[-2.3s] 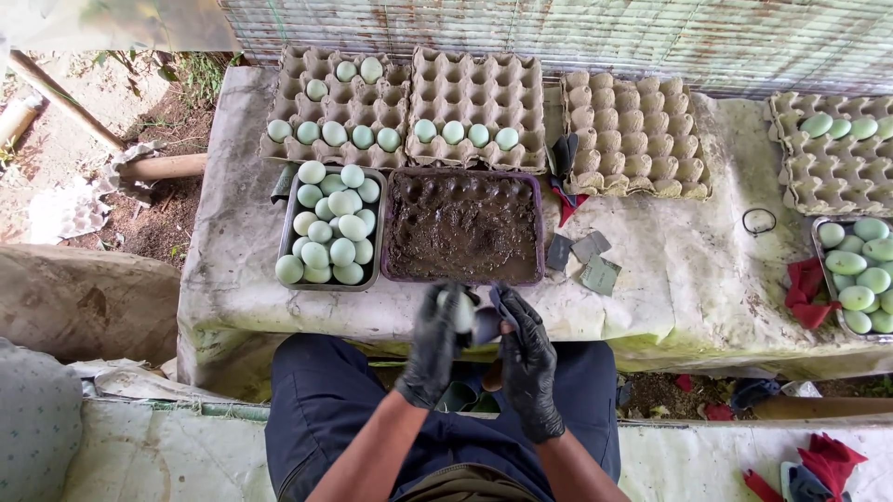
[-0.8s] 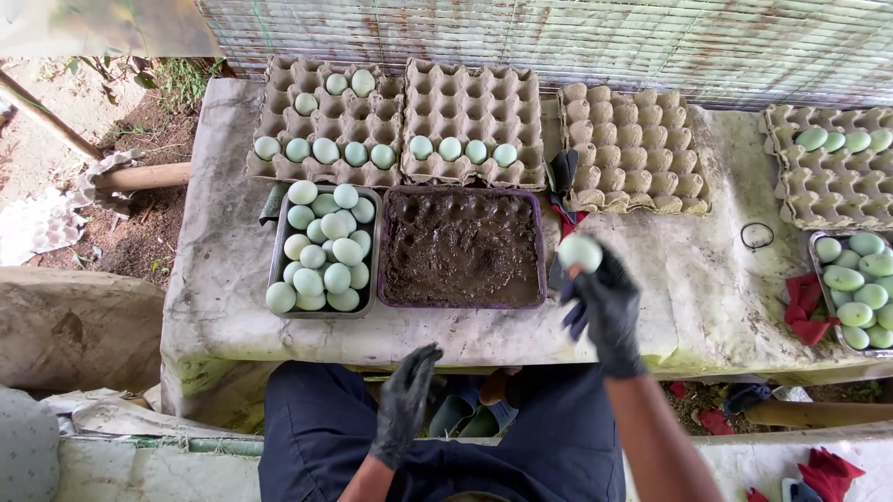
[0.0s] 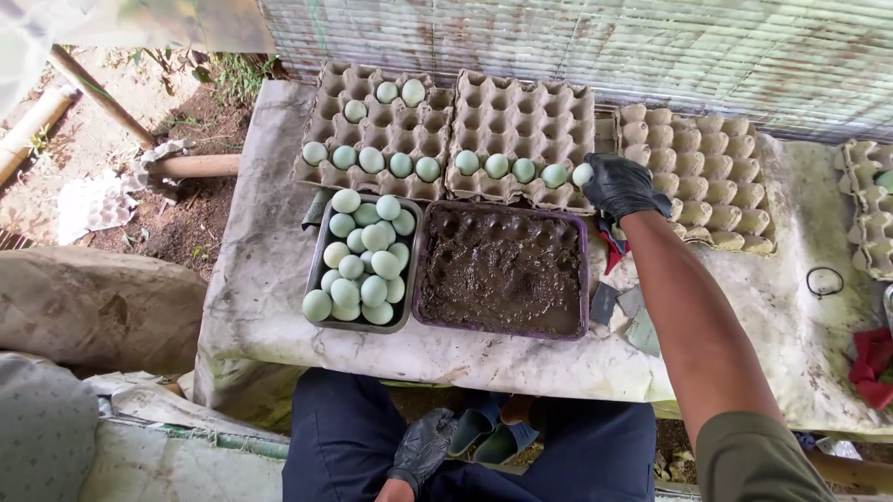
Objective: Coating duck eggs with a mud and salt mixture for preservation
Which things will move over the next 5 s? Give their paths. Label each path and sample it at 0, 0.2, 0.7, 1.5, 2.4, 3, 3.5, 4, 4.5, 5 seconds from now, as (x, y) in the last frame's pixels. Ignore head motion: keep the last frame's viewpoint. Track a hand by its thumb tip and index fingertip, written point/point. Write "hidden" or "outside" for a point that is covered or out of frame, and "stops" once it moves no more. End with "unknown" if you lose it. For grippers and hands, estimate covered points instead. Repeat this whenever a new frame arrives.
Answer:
pale green duck egg: (388, 206) (388, 206) (388, 206) (388, 206) (388, 208) (392, 215) (505, 374) (509, 395) (516, 408) (524, 423)
dark blue cloth: (656, 206) (658, 207) (655, 209) hidden hidden hidden (551, 423) (524, 367) stops
left hand: (455, 423)/(453, 416) (456, 421)/(454, 415) (454, 419)/(453, 412) (395, 210)/(388, 194) (395, 217)/(389, 199) (378, 209)/(395, 197) (493, 353)/(508, 360) (510, 373)/(510, 367) (518, 396)/(529, 384) (517, 403)/(516, 363)
right hand: (589, 187)/(584, 159) (588, 189)/(585, 166) (585, 183)/(584, 164) (576, 464)/(561, 458) (558, 480)/(551, 470) outside/(544, 483) (552, 422)/(556, 396) (537, 394)/(533, 363) (533, 386)/(516, 363) (543, 380)/(523, 355)

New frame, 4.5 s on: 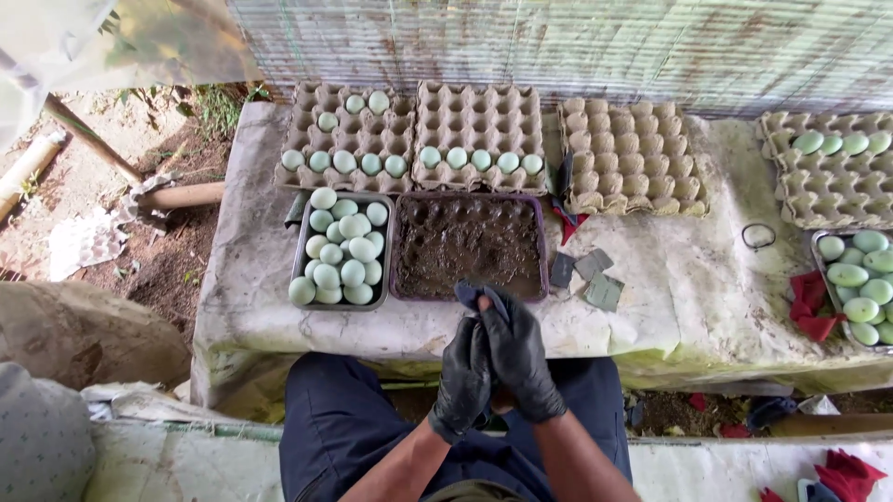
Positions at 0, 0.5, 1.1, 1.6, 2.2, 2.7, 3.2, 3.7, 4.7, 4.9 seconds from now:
pale green duck egg: (476, 336) (482, 345) (480, 327) (459, 324) hidden hidden hidden hidden hidden (439, 296)
dark blue cloth: (474, 297) (475, 292) (480, 280) (482, 322) (444, 319) (444, 319) (464, 324) (449, 321) (454, 301) (451, 331)
left hand: (478, 328)/(489, 320) (473, 327)/(473, 298) (471, 313)/(462, 279) (448, 302)/(459, 307) (449, 304)/(456, 280) (437, 291)/(446, 268) (444, 288)/(469, 281) (451, 304)/(446, 276) (468, 290)/(479, 295) (426, 281)/(450, 282)
right hand: (481, 303)/(469, 292) (488, 296)/(473, 283) (486, 268)/(479, 267) (490, 315)/(485, 296) (450, 327)/(444, 294) (453, 342)/(452, 307) (492, 296)/(493, 269) (468, 319)/(460, 292) (462, 293)/(456, 272) (452, 343)/(449, 309)

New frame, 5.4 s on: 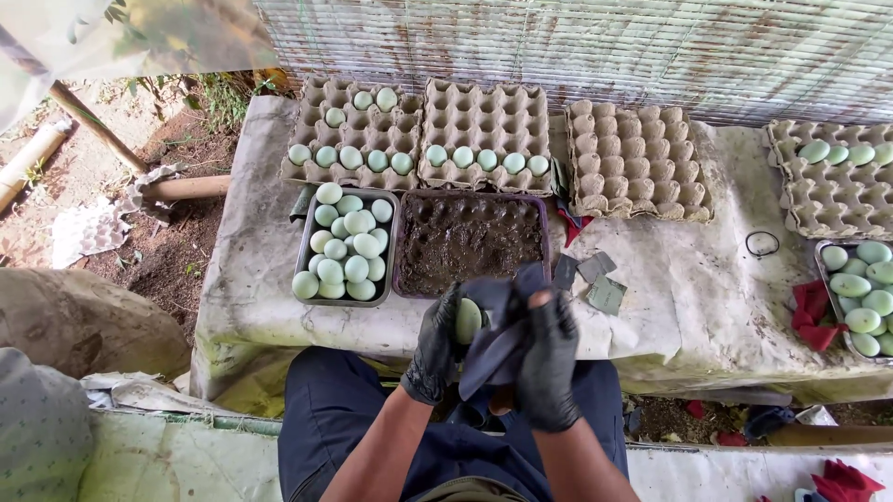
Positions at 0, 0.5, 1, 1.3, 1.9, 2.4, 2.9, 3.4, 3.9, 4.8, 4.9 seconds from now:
pale green duck egg: (466, 321) (485, 354) (459, 313) (478, 336) hidden hidden hidden (470, 321) (445, 293) (459, 301) (476, 313)
dark blue cloth: (500, 332) (512, 287) (509, 299) (487, 301) (479, 321) (466, 312) (491, 301) (484, 288) (472, 338) (483, 326) hidden
left hand: (452, 290)/(473, 293) (503, 333)/(505, 330) (459, 309)/(451, 284) (459, 307)/(461, 291) (454, 286)/(469, 287) (442, 291)/(455, 265) (464, 304)/(468, 271) (450, 295)/(455, 262) (426, 265)/(442, 270) (442, 276)/(451, 281) (466, 296)/(482, 299)
right hand: (537, 298)/(527, 282) (546, 270)/(529, 270) (501, 315)/(509, 299) (489, 310)/(482, 292) (481, 326)/(474, 301) (465, 336)/(458, 304) (482, 312)/(482, 284) (482, 300)/(475, 274) (497, 331)/(496, 309) (496, 316)/(497, 291) (486, 304)/(480, 279)

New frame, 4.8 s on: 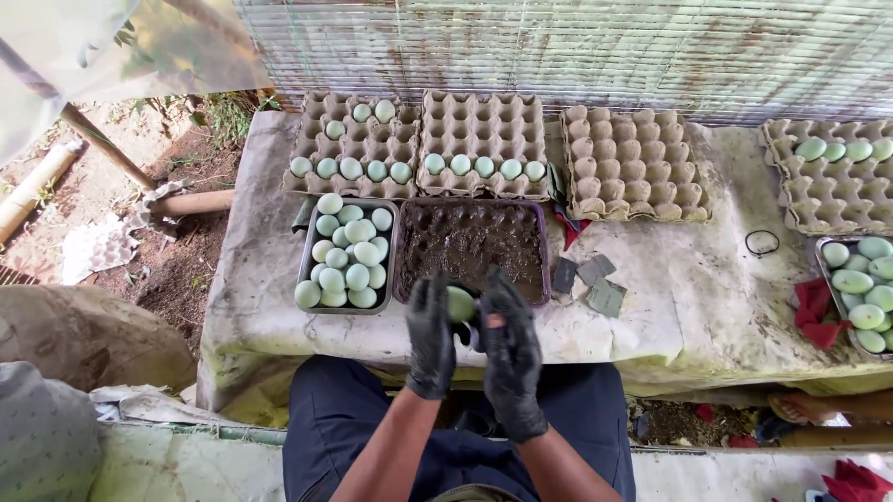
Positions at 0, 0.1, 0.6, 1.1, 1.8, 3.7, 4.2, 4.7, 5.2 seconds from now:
pale green duck egg: (458, 304) (475, 315) (470, 316) (469, 320) (468, 326) (447, 150) (437, 139) stops
dark blue cloth: (481, 328) hidden hidden hidden hidden hidden hidden (459, 186) (474, 381)
left hand: (441, 279)/(450, 284) (464, 299)/(480, 301) (458, 300)/(472, 298) (459, 297)/(473, 300) (454, 309)/(464, 299) unknown
right hand: (494, 317)/(494, 293) (483, 305)/(477, 281) (477, 336)/(474, 303) (472, 350)/(466, 317) (463, 339)/(472, 305) (453, 149)/(457, 139) (439, 139)/(440, 130) (451, 159)/(451, 163) (470, 378)/(469, 354)

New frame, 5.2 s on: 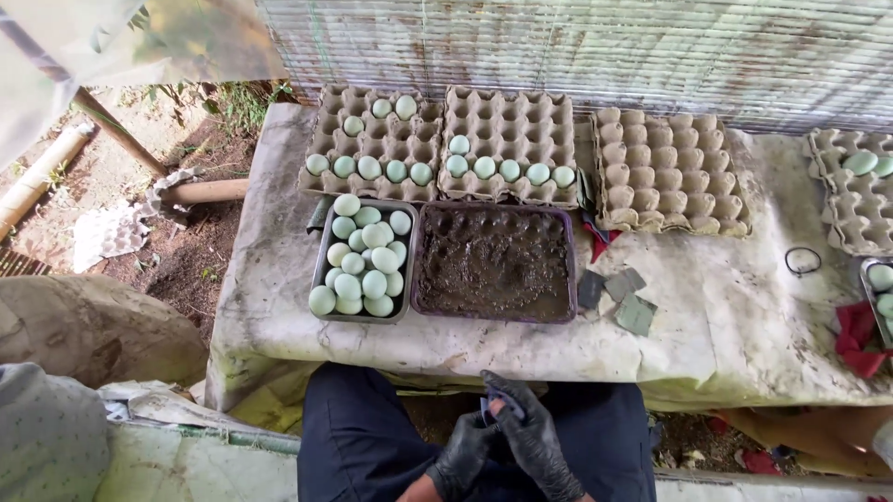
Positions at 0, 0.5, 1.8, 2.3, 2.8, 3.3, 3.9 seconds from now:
dark blue cloth: (497, 404) (514, 424) (508, 416) stops
left hand: (512, 420)/(514, 424) (470, 408)/(474, 404) (337, 306)/(314, 284) (342, 305)/(311, 279) (357, 303)/(350, 266) (355, 296)/(348, 265) (356, 289)/(337, 265)
right hand: (493, 401)/(491, 374) (510, 417)/(511, 405) (502, 414)/(502, 390) stops

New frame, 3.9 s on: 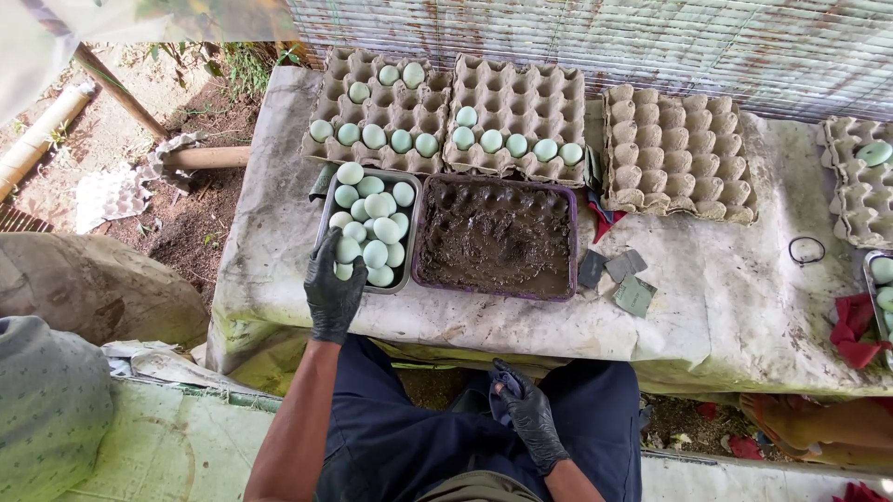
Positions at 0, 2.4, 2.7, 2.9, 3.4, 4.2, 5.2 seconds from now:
pale green duck egg: (347, 250) hidden hidden (469, 338) (469, 335) (470, 338) (419, 300)
dark blue cloth: (504, 389) hidden hidden (520, 360) (520, 360) (519, 358) (587, 277)

